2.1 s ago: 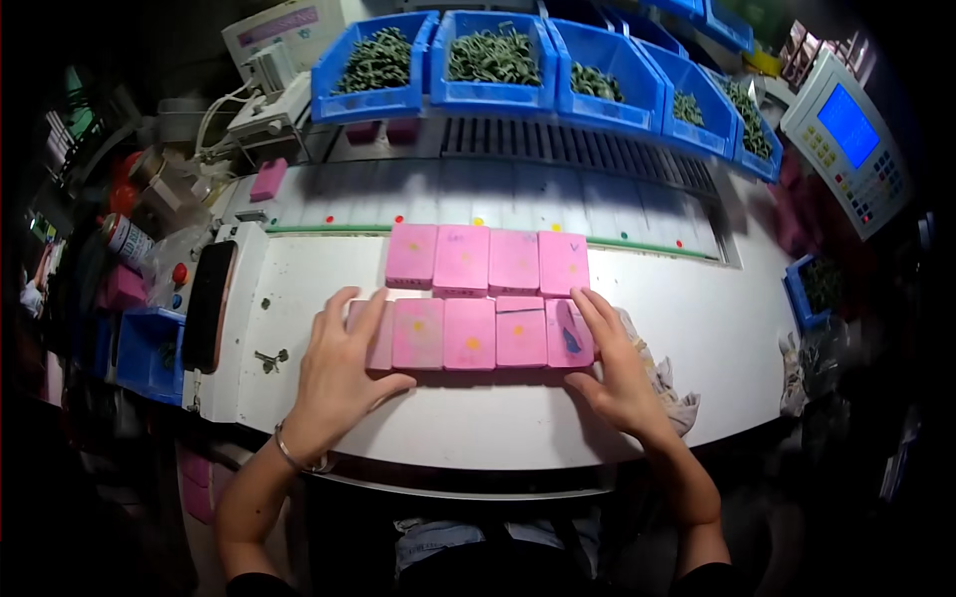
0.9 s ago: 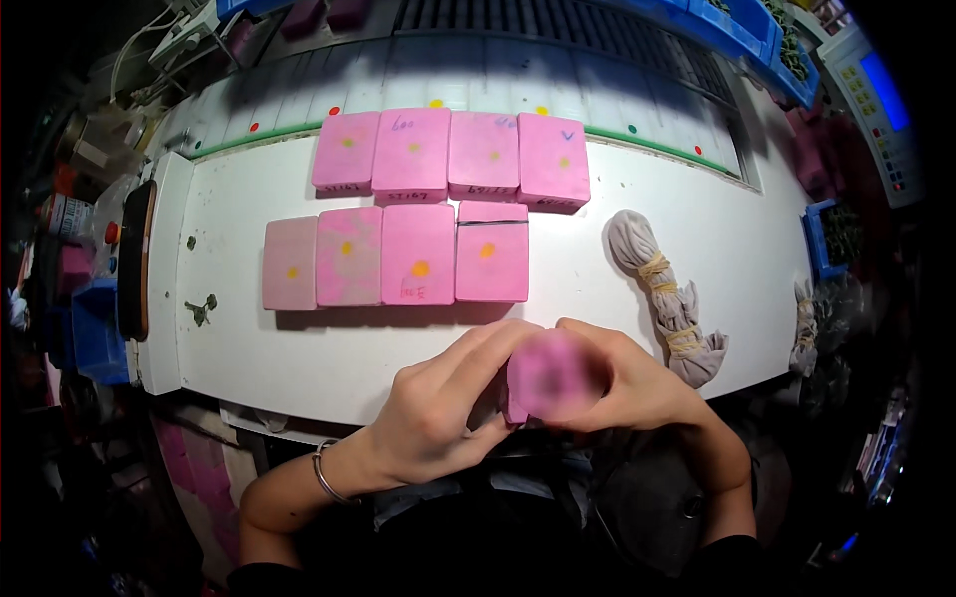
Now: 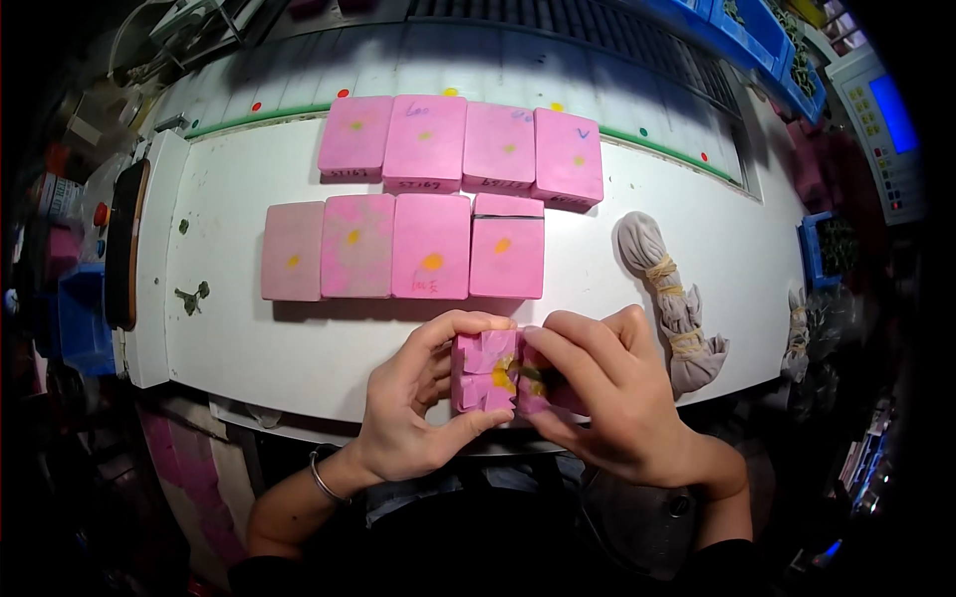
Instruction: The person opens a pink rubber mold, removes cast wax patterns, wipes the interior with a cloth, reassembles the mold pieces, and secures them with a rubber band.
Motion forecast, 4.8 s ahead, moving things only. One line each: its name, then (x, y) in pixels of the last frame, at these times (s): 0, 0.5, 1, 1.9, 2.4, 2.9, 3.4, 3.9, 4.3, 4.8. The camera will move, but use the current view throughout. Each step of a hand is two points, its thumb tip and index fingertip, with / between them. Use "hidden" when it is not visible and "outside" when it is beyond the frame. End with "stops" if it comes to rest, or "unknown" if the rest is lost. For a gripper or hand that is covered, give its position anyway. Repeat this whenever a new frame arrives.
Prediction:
pink rubber mold with blue mark: (508, 370) (543, 331) stops
green wax ring pattern: (533, 376) (554, 390) (572, 391) (616, 394) (640, 412) (570, 431) (568, 441) (554, 405) (643, 57) hidden
small yellow and pink mold insert: hidden (585, 376) (607, 380) (634, 317) (634, 317) (634, 317) (634, 317) (634, 317) (634, 317) (620, 309)
yellow and pink mold insert: hidden (512, 399) (537, 401) (580, 424) (496, 436) (493, 450) (497, 458) (489, 430) (440, 399) (453, 380)
left hand: (506, 416)/(488, 315) (521, 415)/(537, 322) (554, 433)/(564, 366) (562, 426)/(590, 384) (457, 413)/(505, 380) (573, 461)/(578, 410) (574, 467)/(572, 406) (549, 419)/(549, 335) (507, 384)/(472, 293) (466, 388)/(466, 336)
right hand: (549, 405)/(541, 327) (533, 430)/(568, 340) (604, 378)/(589, 352) (585, 408)/(568, 358) (684, 407)/(605, 353) (593, 437)/(614, 387) (612, 433)/(596, 437) (580, 448)/(574, 425) (672, 64)/(665, 64) (623, 292)/(632, 288)

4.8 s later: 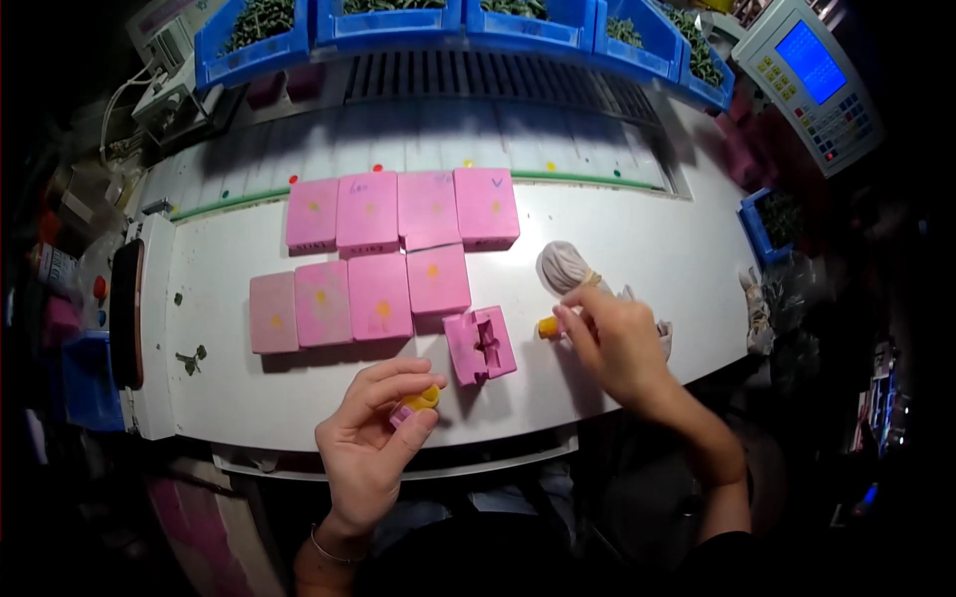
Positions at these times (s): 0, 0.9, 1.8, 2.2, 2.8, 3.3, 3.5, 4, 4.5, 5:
pink rubber mold with blue mark: (480, 345) (480, 345) (490, 356) (494, 352) (520, 355) (525, 366) (524, 365) (524, 347) (525, 354) (530, 339)
tied gray cloth bundle: (595, 291) (595, 291) (595, 291) (595, 291) (595, 291) (595, 291) (614, 310) (589, 360) (584, 338) (644, 301)
small yellow and pink mold insert: (551, 327) (558, 404) (568, 294) (581, 273) (568, 354) (582, 350) stops
yellow and pink mold insert: (417, 403) (537, 408) hidden hidden hidden (576, 374) stops
left hand: (428, 409)/(423, 366) (523, 430)/(527, 401) (486, 380)/(477, 341) (489, 362)/(464, 317) (522, 349)/(501, 299) (539, 413)/(527, 342) (541, 423)/(525, 328) (543, 422)/(528, 307) (548, 402)/(515, 289) (546, 375)/(537, 300)
right hand: (562, 313)/(572, 310) (564, 395)/(568, 388) (565, 304)/(577, 268) (556, 308)/(568, 266) (560, 377)/(568, 328) (582, 310)/(576, 277) (623, 327)/(603, 277) (570, 402)/(539, 370) (563, 368)/(531, 336) (633, 310)/(613, 276)

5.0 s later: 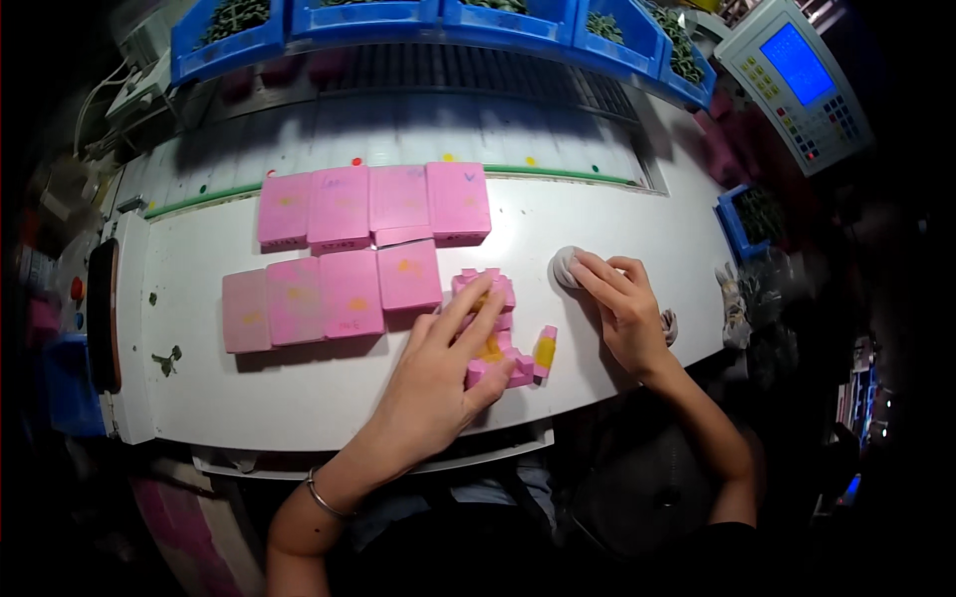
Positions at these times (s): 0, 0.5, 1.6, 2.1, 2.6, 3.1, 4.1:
pink rubber mold with blue mark: (491, 331) (498, 354) (473, 341) (464, 354) (430, 363) (457, 357) (448, 341)
left hand: (509, 368)/(497, 293) (514, 390)/(505, 328) (500, 381)/(457, 293) (451, 378)/(448, 316) (436, 389)/(418, 333) (482, 372)/(474, 338) (481, 400)/(455, 345)
right hand: (596, 300)/(575, 267) (541, 373)/(546, 313) (485, 368)/(487, 286) (488, 379)/(466, 316) (672, 199)/(683, 157) (793, 119)/(836, 152) (835, 117)/(836, 133)

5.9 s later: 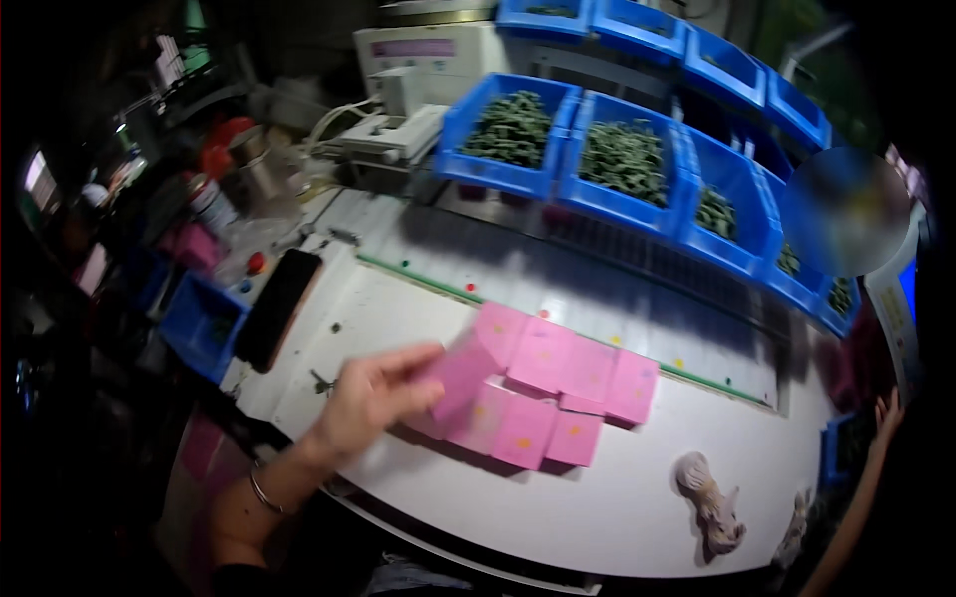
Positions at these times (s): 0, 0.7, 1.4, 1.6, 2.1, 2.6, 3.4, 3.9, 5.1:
pink rubber mold with blue mark: (457, 381) (381, 198) hidden hidden hidden hidden hidden hidden hidden
pink rubber mold with yellow spot: (575, 433) (575, 433) (575, 433) (569, 431) (574, 457) (572, 456) (579, 462) (558, 491) (561, 511)
black rubber band: (580, 412) (580, 412) (580, 412) (571, 410) (586, 440) (581, 435) (588, 441) (564, 477) (613, 450)
left hand: (436, 385)/(445, 352) (382, 207)/(363, 194) (428, 321)/(429, 296) (458, 401)/(468, 371) (540, 477)/(556, 430) (456, 473)/(469, 457) (567, 504)/(568, 446) (582, 523)/(573, 447) (559, 551)/(574, 476)
right hand: (893, 389)/(897, 385) (861, 388)/(867, 381) (629, 456)/(632, 414) (581, 476)/(588, 407) (576, 500)/(605, 423) (568, 489)/(600, 436) (574, 497)/(617, 438) (556, 536)/(588, 485) (613, 477)/(616, 468)

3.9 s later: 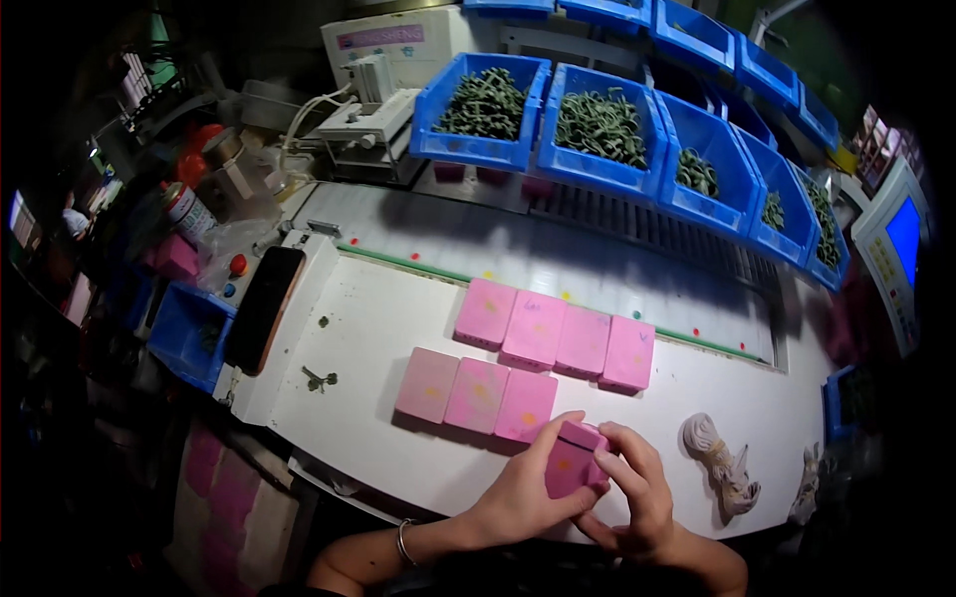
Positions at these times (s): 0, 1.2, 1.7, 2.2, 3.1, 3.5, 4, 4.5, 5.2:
pink rubber mold with yellow spot: (575, 460) (576, 484) (591, 495) (594, 491) (568, 487) (571, 492) (571, 483) (529, 473) (556, 517)
black rubber band: (580, 445) (625, 416) (622, 402) stops
green wax ring pattern: hidden hidden hidden hidden (566, 472) (586, 474) (584, 469) (619, 417) (630, 448)
left hand: (601, 494)/(584, 416) (580, 525)/(587, 446) (580, 528)/(599, 460) (575, 515)/(589, 451) (560, 455)/(590, 453) (571, 443)/(587, 479) (579, 435)/(586, 465) (519, 437)/(543, 431) (570, 501)/(577, 468)
right hand: (576, 509)/(605, 450) (627, 445)/(628, 435) (565, 530)/(600, 499) (599, 517)/(602, 492) (570, 541)/(572, 523) (607, 464)/(609, 443) (586, 464)/(602, 444) (629, 477)/(644, 463) (632, 445)/(651, 441)

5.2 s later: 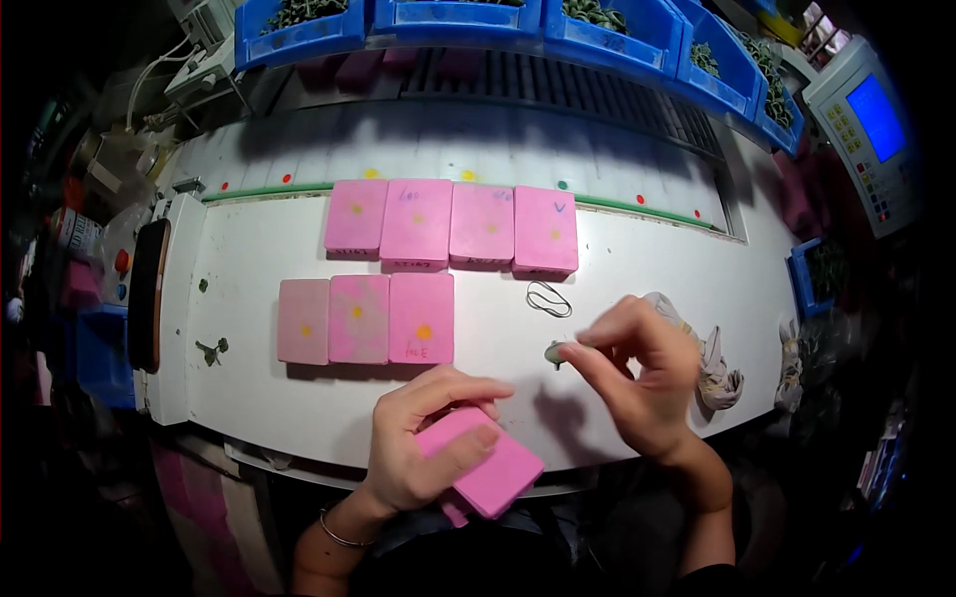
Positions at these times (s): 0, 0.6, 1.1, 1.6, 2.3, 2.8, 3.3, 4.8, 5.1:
pink rubber mold with yellow spot: (481, 461) (496, 479) (493, 453) (472, 455) (455, 425) (550, 436) (524, 409) (515, 372) (510, 377)
tied gray cloth bundle: (701, 351) (701, 351) (701, 351) (701, 351) (701, 351) (701, 351) (610, 364) (572, 415) (568, 408)
green wax ring pattern: (557, 354) (536, 454) (518, 434) (483, 416) hidden hidden hidden hidden hidden
left hand: (494, 437)/(498, 389) (542, 457)/(529, 414) (507, 434)/(515, 417) (495, 425)/(493, 401) (372, 296)/(476, 299) (537, 338)/(582, 339) (492, 302)/(549, 327) (498, 317)/(487, 296) (481, 302)/(502, 301)
right hand: (561, 349)/(584, 341) (541, 482)/(573, 452) (555, 444)/(548, 427) (534, 462)/(540, 436) (470, 427)/(473, 374) (633, 325)/(626, 290) (581, 391)/(558, 345) (596, 447)/(523, 402) (592, 440)/(527, 399)

